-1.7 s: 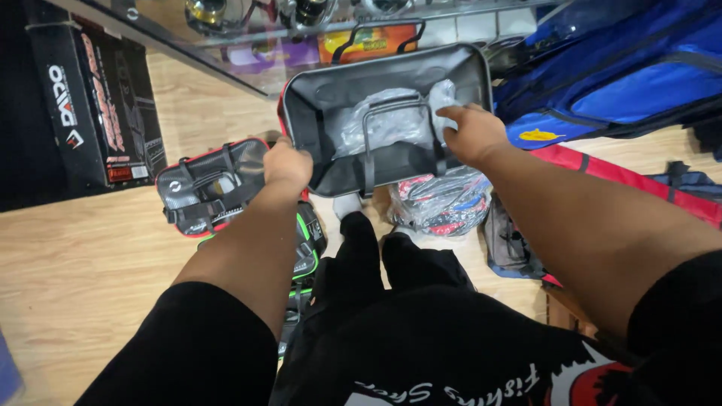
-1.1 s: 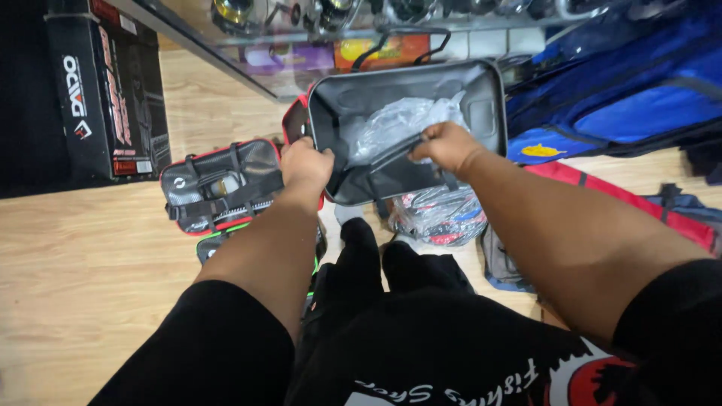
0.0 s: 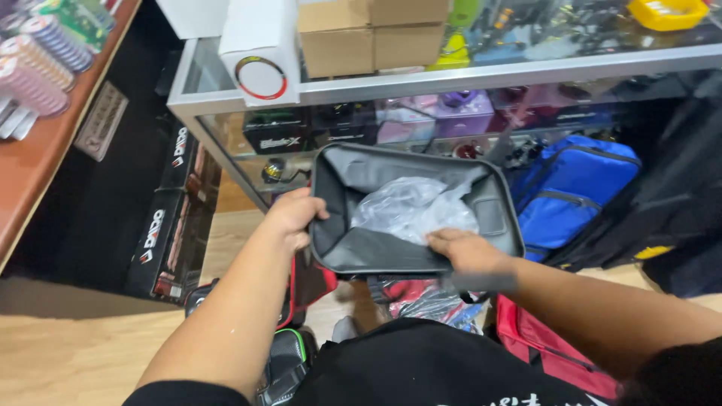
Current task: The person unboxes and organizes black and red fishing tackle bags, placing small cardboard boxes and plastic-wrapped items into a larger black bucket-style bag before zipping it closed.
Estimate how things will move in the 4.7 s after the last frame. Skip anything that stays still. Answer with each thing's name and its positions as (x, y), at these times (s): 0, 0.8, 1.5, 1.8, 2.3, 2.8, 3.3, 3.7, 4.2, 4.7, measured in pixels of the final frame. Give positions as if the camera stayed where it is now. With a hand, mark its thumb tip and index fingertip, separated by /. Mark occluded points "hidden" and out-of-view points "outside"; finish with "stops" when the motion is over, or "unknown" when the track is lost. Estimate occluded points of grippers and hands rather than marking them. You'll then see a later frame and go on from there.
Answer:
black bucket-style tackle bag with red trim: (412, 212) (398, 262) (371, 270) (346, 271) (286, 256) (279, 242) (276, 225) (286, 250) (310, 228) (323, 199)
crumpled clear plastic wrap: (411, 210) (378, 267) (385, 274) (373, 275) (344, 243) (317, 214) (293, 187) (313, 207) (288, 239) (322, 213)
left hand: (326, 215)/(316, 194) (300, 267)/(276, 224) (391, 333)/(400, 324) (371, 307)/(364, 322) (304, 266)/(304, 264) (275, 221)/(280, 220) (279, 233)/(287, 229) (278, 260)/(287, 261) (308, 310)/(307, 310) (322, 318)/(318, 306)
right hand: (441, 287)/(424, 237) (441, 320)/(430, 322) (411, 209)/(389, 205) (380, 195)/(367, 190) (335, 266)/(298, 265) (332, 241)/(333, 204) (333, 272)/(350, 273) (348, 214)/(343, 228) (327, 256)/(310, 227) (344, 139)/(353, 158)

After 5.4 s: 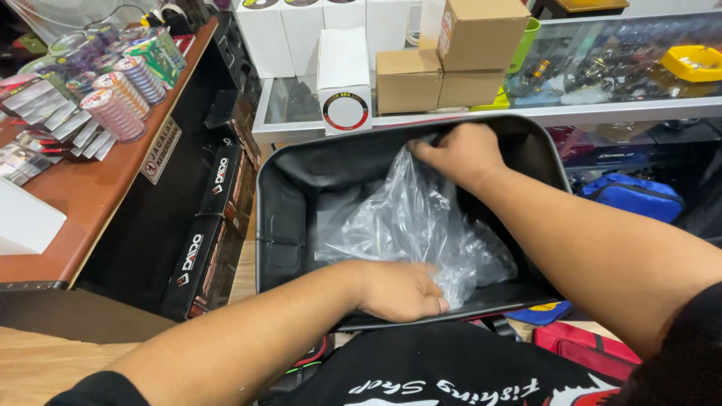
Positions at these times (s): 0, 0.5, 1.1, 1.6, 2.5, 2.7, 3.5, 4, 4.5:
black bucket-style tackle bag with red trim: (412, 214) (410, 213) (380, 251) (371, 257) (387, 270) (390, 271) (409, 261) (398, 251) (400, 249)
crumpled clear plastic wrap: (412, 231) (421, 239) (398, 264) (380, 269) (414, 277) (408, 276) (385, 271) (371, 265) (372, 266)
long white box with round label: (344, 81) (344, 81) (344, 81) (336, 77) (416, 198) (413, 237) (460, 258) (438, 244) (439, 245)
left hand: (443, 303)/(435, 314) (443, 304)/(428, 275) (420, 310)/(426, 307) (403, 318)/(418, 308) (412, 310)/(428, 307) (415, 302)/(432, 295) (443, 320)/(445, 325) (442, 309)/(435, 323) (441, 313)/(429, 320)
right hand: (416, 151)/(442, 163) (411, 161)/(443, 151) (351, 145)/(376, 147) (305, 89)/(349, 67) (459, 133)/(425, 146) (439, 193)/(415, 187) (471, 288)/(434, 217) (460, 281)/(442, 248) (490, 280)/(436, 213)

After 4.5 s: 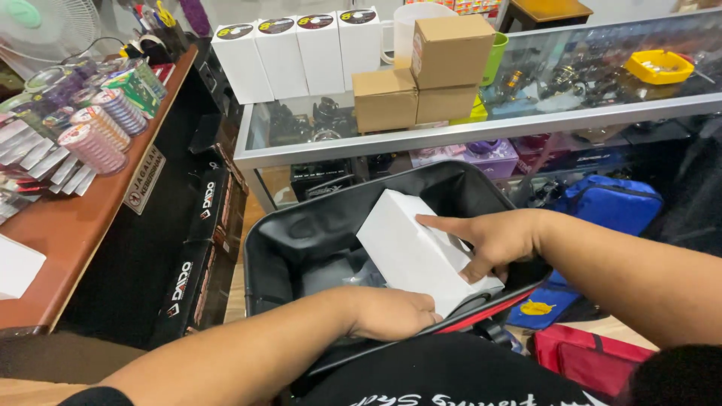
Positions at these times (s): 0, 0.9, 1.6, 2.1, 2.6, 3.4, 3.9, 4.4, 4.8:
black bucket-style tackle bag with red trim: (389, 257) (415, 250) (392, 243) (383, 247) (372, 234) (385, 246) (373, 244) (378, 236) (381, 235)
crumpled clear plastic wrap: (363, 276) (392, 267) (371, 271) (362, 277) (363, 257) (349, 272) (343, 264) (354, 257) (342, 256)
long white box with round label: (426, 250) (484, 254) (456, 246) (441, 245) (438, 226) (440, 238) (431, 227) (442, 231) (406, 234)
left hand: (433, 317)/(423, 326) (443, 315)/(439, 318) (441, 314)/(432, 319) (425, 314)/(418, 319) (445, 320)/(428, 329) (431, 320)/(417, 328) (426, 308)/(412, 321) (435, 301)/(409, 321) (449, 306)/(417, 323)
right hand: (478, 281)/(422, 219) (463, 265)/(497, 202) (416, 200)/(440, 170) (403, 189)/(427, 168) (395, 172)/(427, 147) (411, 136)/(428, 123) (397, 159)/(413, 138) (426, 249)/(450, 201) (394, 258)/(403, 198)

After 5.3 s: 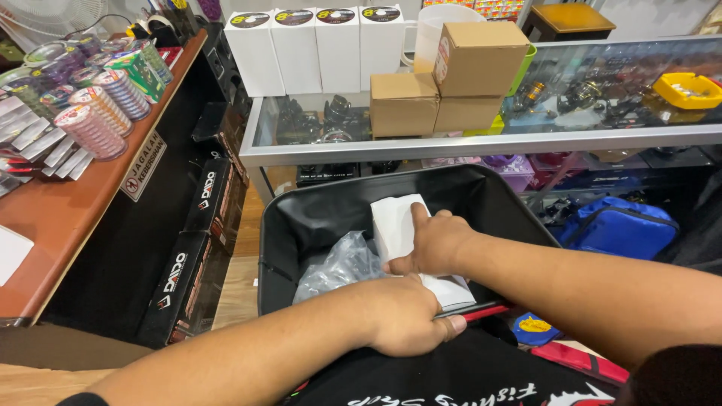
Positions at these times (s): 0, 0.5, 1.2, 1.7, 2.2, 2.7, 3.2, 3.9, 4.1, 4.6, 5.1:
black bucket-style tackle bag with red trim: (404, 248) (402, 249) (430, 226) (431, 217) (421, 222) (423, 238) (428, 255) (413, 265) (410, 262) (414, 261) (419, 259)
crumpled clear plastic wrap: (342, 266) (343, 261) (367, 275) (363, 268) (363, 275) (368, 285) (381, 241) (362, 264) (354, 265) stops
long white box with round label: (415, 250) (419, 249) (436, 221) (433, 216) (429, 217) (429, 224) (443, 247) (425, 262) stops
small brown cardboard box: (481, 59) (481, 59) (494, 33) (490, 44) (492, 53) (495, 212) (514, 231) (489, 256) (490, 267) (498, 278) (498, 282)
left hand: (453, 322)/(420, 331) (452, 320)/(433, 320) (467, 270)/(440, 289) (468, 258)/(439, 279) (464, 263)/(446, 278) (474, 275)/(463, 270) (464, 295)/(441, 297) (470, 309)/(426, 314) (474, 319)/(425, 317) (462, 324)/(427, 321) (470, 325)/(428, 326)
right hand: (389, 270)/(425, 213) (418, 247)/(430, 224) (468, 39)/outside (451, 41)/(505, 26) (485, 36)/(532, 3) (480, 184)/(517, 166) (487, 224)/(541, 197) (468, 261)/(506, 232) (474, 255)/(499, 251) (515, 271)/(523, 249) (516, 314)/(461, 248)

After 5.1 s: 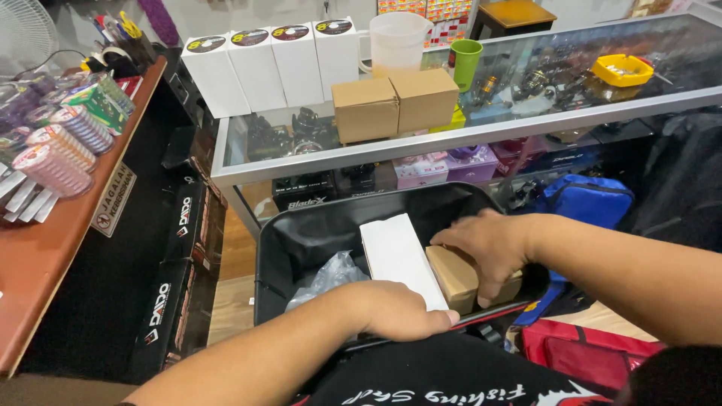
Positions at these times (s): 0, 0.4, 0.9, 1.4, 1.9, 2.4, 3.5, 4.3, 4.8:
black bucket-style tackle bag with red trim: (397, 262) (395, 260) (393, 259) (379, 222) (356, 204) (357, 213) (377, 261) (426, 258) (432, 245)
crumpled clear plastic wrap: (331, 276) (331, 276) (321, 269) (301, 246) (279, 236) (281, 242) (273, 320) (364, 304) (368, 292)
long white box with round label: (402, 262) (404, 260) (395, 253) (378, 222) (353, 205) (353, 211) (385, 259) (429, 251) (439, 238)
small brown cardboard box: (472, 274) (463, 266) (463, 255) (446, 215) (417, 190) (415, 194) (442, 233) (497, 258) (507, 252)
small brown cardboard box: (365, 108) (365, 108) (365, 108) (368, 104) (373, 96) (370, 103) (310, 281) (352, 271) (354, 256)
left hand: (451, 318)/(414, 325) (450, 314)/(414, 329) (440, 305)/(409, 310) (423, 263)/(394, 269) (399, 235)/(374, 247) (400, 244)/(377, 255) (428, 313)/(399, 325) (322, 246)/(291, 230) (319, 242)/(323, 235)
right hand: (495, 302)/(438, 245) (483, 290)/(435, 241) (437, 185)/(428, 161) (382, 121)/(368, 88) (376, 125)/(363, 68) (383, 121)/(377, 91) (337, 285)/(310, 252) (361, 303)/(355, 240) (371, 290)/(364, 237)

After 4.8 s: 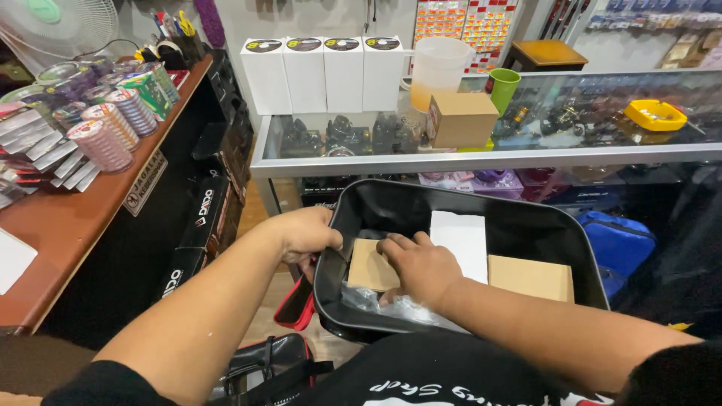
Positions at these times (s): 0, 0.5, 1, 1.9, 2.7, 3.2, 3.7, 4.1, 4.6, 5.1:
black bucket-style tackle bag with red trim: (453, 265) (444, 265) (434, 264) (410, 336) outside outside outside outside outside outside
crumpled clear plastic wrap: (384, 304) (384, 300) (379, 301) (374, 391) outside outside outside outside outside outside
long white box with round label: (460, 259) (447, 266) (433, 268) (414, 333) outside outside outside outside outside outside
small brown cardboard box: (530, 281) (512, 276) (498, 275) (468, 322) outside outside outside outside outside outside
small brown cardboard box: (379, 266) (379, 265) (371, 267) (360, 359) outside outside outside outside outside outside
left hand: (341, 249)/(345, 243) (330, 253)/(335, 248) (326, 254)/(327, 242) (307, 371)/(289, 348) outside outside outside outside outside outside
right hand: (386, 304)/(384, 249) (485, 236)/(521, 188) (532, 275)/(535, 252) (492, 299)/(496, 276) outside outside outside outside outside outside

